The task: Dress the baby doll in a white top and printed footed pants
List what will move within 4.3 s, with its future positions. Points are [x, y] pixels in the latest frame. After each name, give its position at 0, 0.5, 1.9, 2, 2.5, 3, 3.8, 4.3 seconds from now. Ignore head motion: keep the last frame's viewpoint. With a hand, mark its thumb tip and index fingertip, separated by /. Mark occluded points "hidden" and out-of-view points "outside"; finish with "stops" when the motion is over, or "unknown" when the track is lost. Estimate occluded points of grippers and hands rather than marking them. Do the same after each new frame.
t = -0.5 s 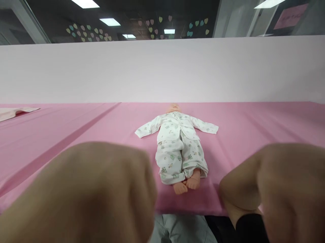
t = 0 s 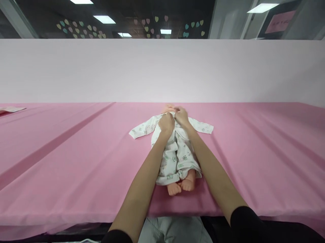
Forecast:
left hand: [170, 112]/[172, 116] [171, 114]/[171, 114] [173, 118]/[173, 120] stops
right hand: [177, 111]/[173, 108] [173, 114]/[172, 113] [177, 120]/[174, 119] stops

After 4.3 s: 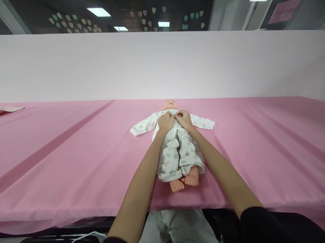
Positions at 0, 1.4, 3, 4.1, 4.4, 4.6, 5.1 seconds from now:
printed baby pants: [180, 157] [180, 157] [180, 157] [178, 161] [180, 165] [180, 167] [183, 180]
left hand: [171, 116]/[172, 118] [176, 124]/[172, 125] unknown
right hand: [176, 117]/[175, 117] [180, 124]/[179, 125] [211, 110]/[210, 109] [182, 155]/[184, 147] [188, 194]/[185, 152] [190, 200]/[186, 152] [193, 185]/[194, 169]

